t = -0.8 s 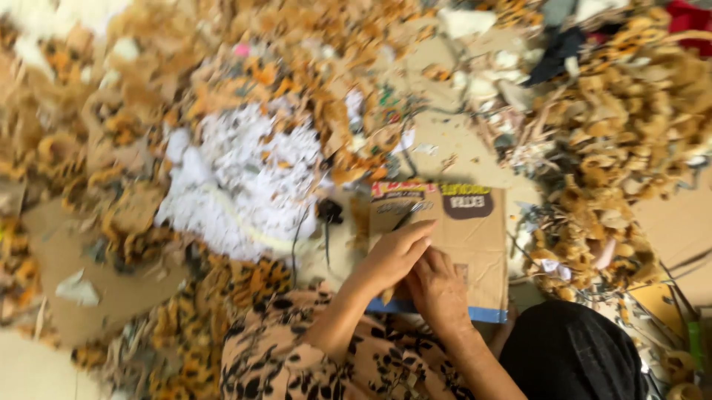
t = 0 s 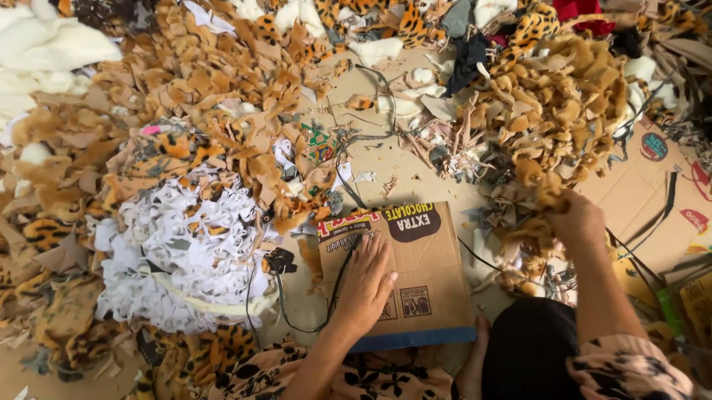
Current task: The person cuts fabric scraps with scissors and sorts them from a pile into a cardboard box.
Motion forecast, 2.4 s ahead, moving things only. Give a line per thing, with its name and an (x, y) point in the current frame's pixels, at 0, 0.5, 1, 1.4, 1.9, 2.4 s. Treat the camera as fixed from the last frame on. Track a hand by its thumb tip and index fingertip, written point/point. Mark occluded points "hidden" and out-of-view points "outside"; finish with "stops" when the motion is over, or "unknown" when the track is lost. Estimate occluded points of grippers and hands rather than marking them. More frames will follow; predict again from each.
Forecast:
bunch of tan furry fabric scraps: (534, 217) (646, 227) (513, 289) (381, 350) (378, 329) (383, 300)
left hand: (393, 274)/(387, 241) (372, 266)/(366, 236) (356, 257)/(354, 237) (343, 257)/(343, 237) (351, 258)/(356, 233) (366, 260)/(361, 228)
right hand: (547, 218)/(549, 207) (675, 211)/(687, 188) unknown

